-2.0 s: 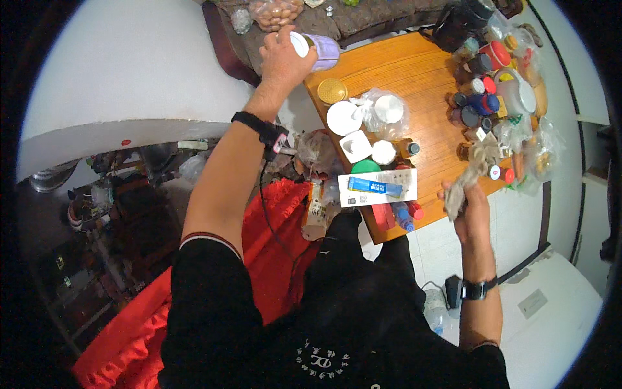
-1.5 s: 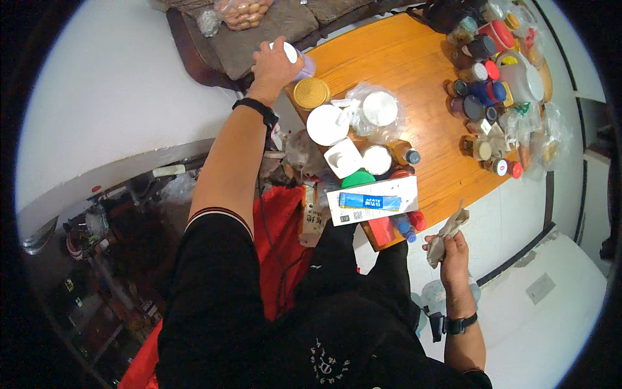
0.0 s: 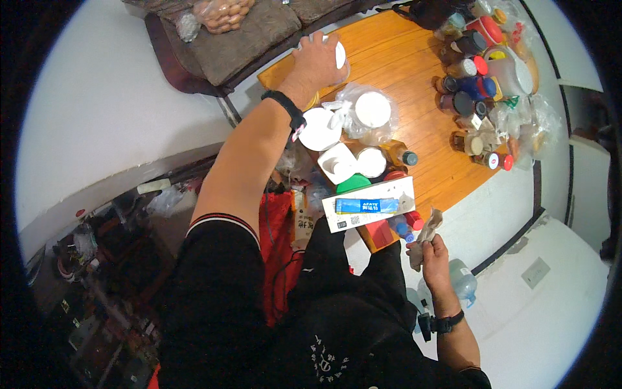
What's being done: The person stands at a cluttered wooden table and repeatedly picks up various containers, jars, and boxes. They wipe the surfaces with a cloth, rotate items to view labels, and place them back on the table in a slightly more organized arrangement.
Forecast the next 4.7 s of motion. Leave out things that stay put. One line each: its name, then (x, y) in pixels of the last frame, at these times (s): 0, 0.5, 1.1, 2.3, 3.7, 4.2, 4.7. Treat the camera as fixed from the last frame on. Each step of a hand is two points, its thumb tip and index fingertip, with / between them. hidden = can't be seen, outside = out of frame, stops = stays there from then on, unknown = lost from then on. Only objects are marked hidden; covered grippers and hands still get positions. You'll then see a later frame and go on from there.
purple canister with white lid: (336, 58) (344, 76) (331, 77) stops
gray wiping cloth: (423, 240) (422, 242) (452, 247) (469, 270) (451, 218) (432, 178) (425, 185)
jar with gold lid: (312, 99) (312, 99) (312, 99) (312, 99) (312, 99) (312, 99) (293, 102)
left hand: (342, 65)/(334, 37) (354, 89)/(345, 53) (287, 135)/(267, 113) (414, 304)/(404, 288) (448, 232)/(446, 221) (427, 183)/(434, 177) (420, 192)/(427, 189)
right hand: (426, 241)/(419, 238) (425, 243)/(417, 241) (455, 247)/(449, 247) (470, 277)/(467, 279) (418, 146)/(416, 132) (292, 98)/(284, 69) (298, 106)/(295, 75)

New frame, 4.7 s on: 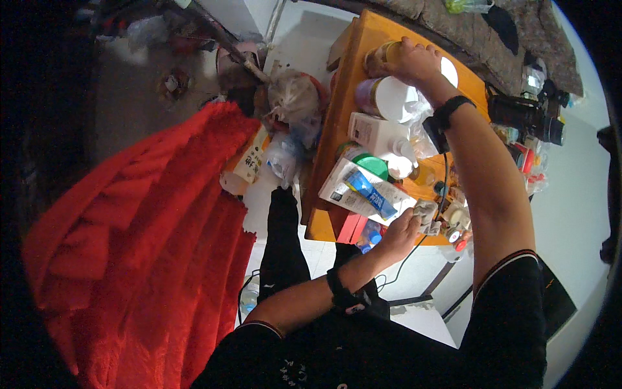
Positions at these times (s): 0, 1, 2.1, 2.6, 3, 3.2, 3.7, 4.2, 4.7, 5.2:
purple canister with white lid: (442, 74) (442, 74) (442, 74) (407, 59) stops
gray wiping cloth: (425, 216) (395, 253) (376, 243) (369, 242) (366, 246) (367, 248) (353, 263) (344, 275) (343, 277) (332, 280)
jar with gold lid: (386, 58) (474, 96) (432, 79) (436, 82) stops
large black thermos: (525, 118) (525, 118) (525, 118) (525, 118) (525, 118) (525, 118) (525, 118) (525, 119) (515, 112) (500, 106)
left hand: (419, 219)/(420, 220) (390, 252)/(385, 253) (372, 243)/(368, 241) (365, 243)/(361, 243) (361, 247)/(357, 245) (361, 247)/(359, 245) (347, 264)/(347, 260) (340, 274)/(342, 272) (337, 277)/(342, 272) (328, 279)/(329, 278)
right hand: (384, 65)/(406, 44) (470, 99)/(495, 88) (425, 87)/(434, 60) (421, 58)/(431, 38) (411, 66)/(418, 43) (422, 66)/(436, 43) (554, 128)/(569, 128) (536, 108)/(545, 98) (531, 109)/(528, 98) (530, 107)/(524, 97)

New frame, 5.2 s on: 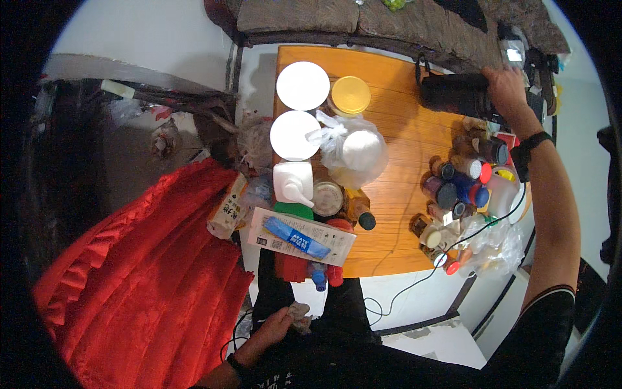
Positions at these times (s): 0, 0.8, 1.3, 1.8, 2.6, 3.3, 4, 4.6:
gray wiping cloth: (299, 316) (273, 306) (261, 299) (260, 295) (252, 295) (258, 306) (324, 337) (321, 323)
large black thermos: (465, 94) (373, 35) (349, 34) (331, 29) (297, 32) hidden hidden hidden
red box: (291, 267) (291, 267) (291, 267) (291, 267) (291, 267) (291, 267) (291, 267) (301, 254)
left hand: (294, 315)/(298, 314) (265, 305)/(268, 306) (251, 299)/(255, 298) (250, 295)/(254, 295) (242, 293)/(245, 291) (249, 304)/(255, 297) (317, 341)/(318, 329) (297, 256)/(283, 236)
right hand: (496, 82)/(486, 72) (373, 6)/(365, 3) (326, 13)/(330, 13) (302, 21)/(302, 18) (271, 28)/(252, 6) (419, 295)/(431, 276) (317, 353)/(318, 335) (328, 340)/(330, 335)

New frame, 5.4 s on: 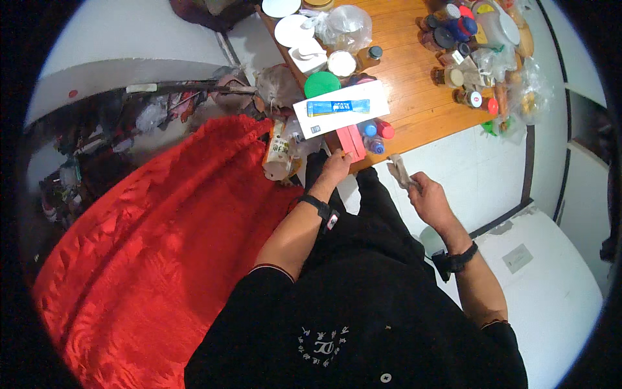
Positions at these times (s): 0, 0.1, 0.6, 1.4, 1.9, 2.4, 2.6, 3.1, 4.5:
gray wiping cloth: (399, 172) (396, 171) (389, 161) (385, 100) (367, 78) (376, 88) (377, 87) (376, 89) (492, 146)
flat white box: (341, 109) (341, 109) (345, 108) (347, 107) (342, 110) (343, 109) (344, 109) (344, 109) (446, 153)
blue sachet: (338, 107) (338, 107) (338, 107) (338, 107) (340, 93) (357, 107) (357, 110) (356, 111) (461, 155)
jar with green lid: (322, 85) (322, 85) (322, 85) (322, 85) (322, 85) (322, 85) (322, 85) (322, 85) (320, 98)
left hand: (351, 154)/(342, 154) (349, 155)/(341, 152) (313, 96)/(299, 82) (316, 109)/(298, 87) (316, 109)/(299, 85) (313, 103)/(301, 86) (310, 105)/(297, 91) (306, 102)/(301, 91) (330, 103)/(300, 96)
right hand: (411, 187)/(412, 183) (408, 188)/(409, 182) (398, 178)/(400, 174) (386, 95)/(397, 100) (355, 80)/(369, 75) (382, 98)/(390, 96) (382, 100)/(388, 101) (382, 100)/(386, 103) (491, 164)/(491, 166)

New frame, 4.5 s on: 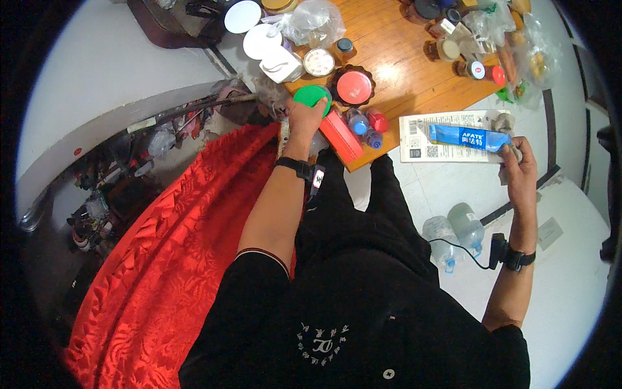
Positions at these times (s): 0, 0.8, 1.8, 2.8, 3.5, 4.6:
purple canister with white lid: (263, 42) (263, 42) (263, 42) (271, 36) (272, 47) (274, 52)
gray wiping cloth: (503, 124) (497, 120) (493, 129) (491, 127) stops
flat white box: (455, 137) (449, 135) (450, 140) (447, 137) (447, 135) (442, 130)
blue sachet: (469, 139) (460, 138) (462, 141) (453, 133) (452, 130) (442, 123)
white pump bottle: (282, 65) (287, 61) (295, 75) stops
left hand: (324, 101)/(294, 99) (294, 73)/(272, 48) (299, 90)/(283, 63) (288, 48)/(247, 34) (285, 59)/(254, 39) (266, 20)/(230, 17)
right hand: (505, 145)/(505, 148) (497, 145)/(500, 148) (492, 150)/(495, 153) (490, 151)/(492, 154) (488, 149)/(491, 153) (484, 143)/(487, 146)

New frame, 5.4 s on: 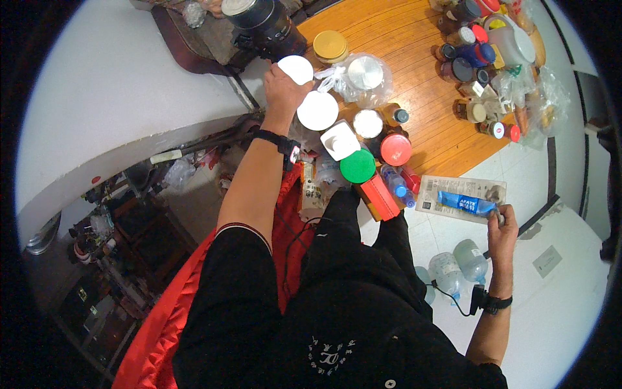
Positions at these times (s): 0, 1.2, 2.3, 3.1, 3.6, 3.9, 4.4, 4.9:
gray wiping cloth: (497, 195) (499, 196) (507, 204) (466, 226) (420, 230) (459, 241) (467, 241) (444, 236)
large black thermos: (265, 26) (266, 28) (271, 35) (273, 50) stops
flat white box: (461, 198) (465, 197) (470, 202) (419, 222) (377, 224) (359, 208) (364, 192) (362, 185)
blue sachet: (466, 203) (470, 204) (476, 209) (427, 233) (394, 236) (440, 227) (450, 226) (423, 222)
left hand: (312, 84)/(273, 65) (247, 46)/(237, 40) (251, 62)/(233, 53) (396, 238)/(410, 237) (365, 234)/(370, 225) (354, 218)/(352, 207) (357, 198)/(357, 192) (355, 191)/(350, 192)
right hand: (493, 212)/(496, 215) (496, 215)/(499, 216) (503, 222)/(506, 226) (457, 247)/(461, 251) (420, 251)/(424, 252) (457, 243)/(459, 246) (465, 243)/(465, 245) (441, 238)/(443, 241)

